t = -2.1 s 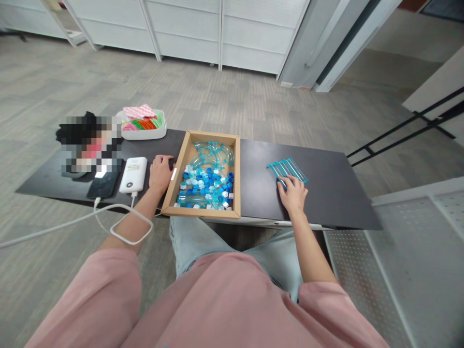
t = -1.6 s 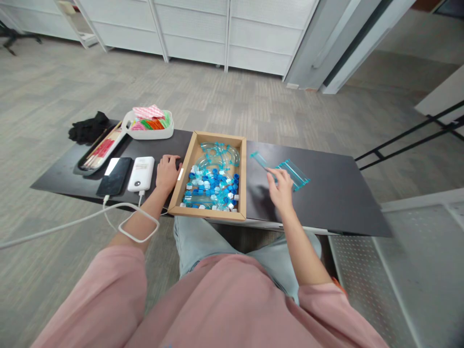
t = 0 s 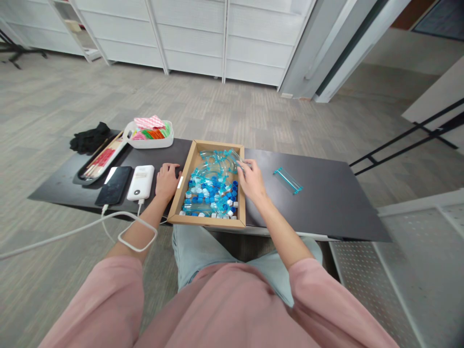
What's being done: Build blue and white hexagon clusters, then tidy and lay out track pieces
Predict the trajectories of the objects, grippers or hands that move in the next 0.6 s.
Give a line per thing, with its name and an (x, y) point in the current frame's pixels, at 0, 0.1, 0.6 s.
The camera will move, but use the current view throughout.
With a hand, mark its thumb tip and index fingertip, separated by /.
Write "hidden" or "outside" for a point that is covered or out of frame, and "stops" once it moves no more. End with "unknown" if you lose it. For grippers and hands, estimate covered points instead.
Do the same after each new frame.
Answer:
right hand: (237, 168)/(232, 162) (223, 166)/(225, 160) (288, 187)/(288, 177)

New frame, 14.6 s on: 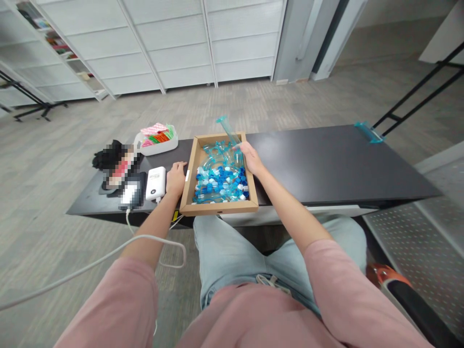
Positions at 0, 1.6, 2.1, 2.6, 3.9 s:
straight clear blue track piece: (229, 132) (358, 131) stops
right hand: (240, 142)/(231, 151) (357, 141)/(355, 139) (359, 141)/(355, 139) (356, 142)/(365, 136) (227, 182)/(223, 174)

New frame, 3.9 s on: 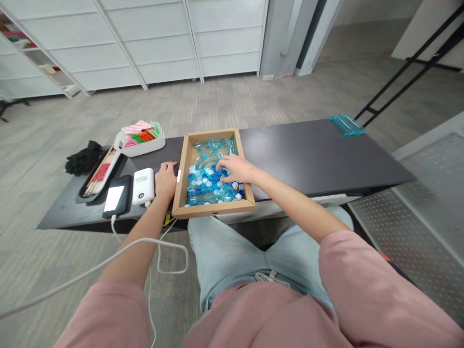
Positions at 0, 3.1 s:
right hand: (221, 180)/(216, 172) (379, 150)/(400, 137)

